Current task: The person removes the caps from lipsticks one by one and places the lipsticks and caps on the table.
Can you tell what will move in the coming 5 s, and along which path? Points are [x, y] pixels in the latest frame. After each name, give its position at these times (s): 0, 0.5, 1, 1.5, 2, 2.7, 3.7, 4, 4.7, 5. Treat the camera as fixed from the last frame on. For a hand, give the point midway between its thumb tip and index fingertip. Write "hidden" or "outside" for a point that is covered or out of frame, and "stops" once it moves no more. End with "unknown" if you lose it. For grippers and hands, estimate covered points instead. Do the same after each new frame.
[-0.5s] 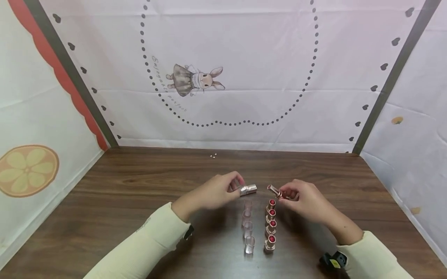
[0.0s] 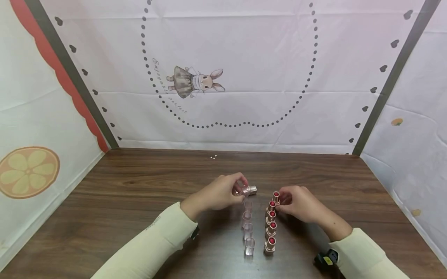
clear plastic lipstick cap: [240, 188] [244, 191] [247, 194] stops
red lipstick in metallic tube: [249, 191] [249, 191] [249, 191] [249, 191] [247, 190] [244, 186] [259, 207] [258, 211] [254, 220] [257, 224]
clear plastic lipstick cap: hidden hidden hidden [238, 194] [240, 193] [238, 188] [251, 208] [250, 213] [247, 223] [248, 226]
left hand: [236, 192] [237, 196] [239, 196] [231, 192] [233, 195] [229, 190] [242, 209] [243, 215] [246, 223] [247, 227]
right hand: [266, 203] [264, 206] [264, 203] [271, 198] [273, 193] [265, 193] [253, 207] [252, 214] [247, 222] [249, 227]

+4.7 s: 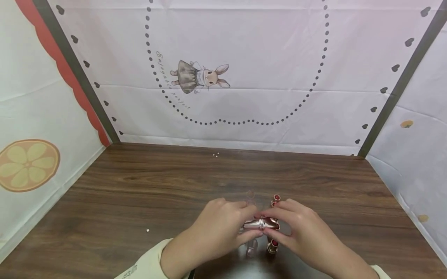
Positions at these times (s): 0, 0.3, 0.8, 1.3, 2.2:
red lipstick in metallic tube: [262, 224] [263, 227] [265, 226] [272, 232] [280, 265]
clear plastic lipstick cap: [251, 225] [252, 227] [252, 227] [250, 230] [250, 260]
left hand: [250, 225] [251, 229] [251, 228] [247, 230] [246, 260]
right hand: [251, 224] [253, 228] [256, 229] [266, 235] [268, 267]

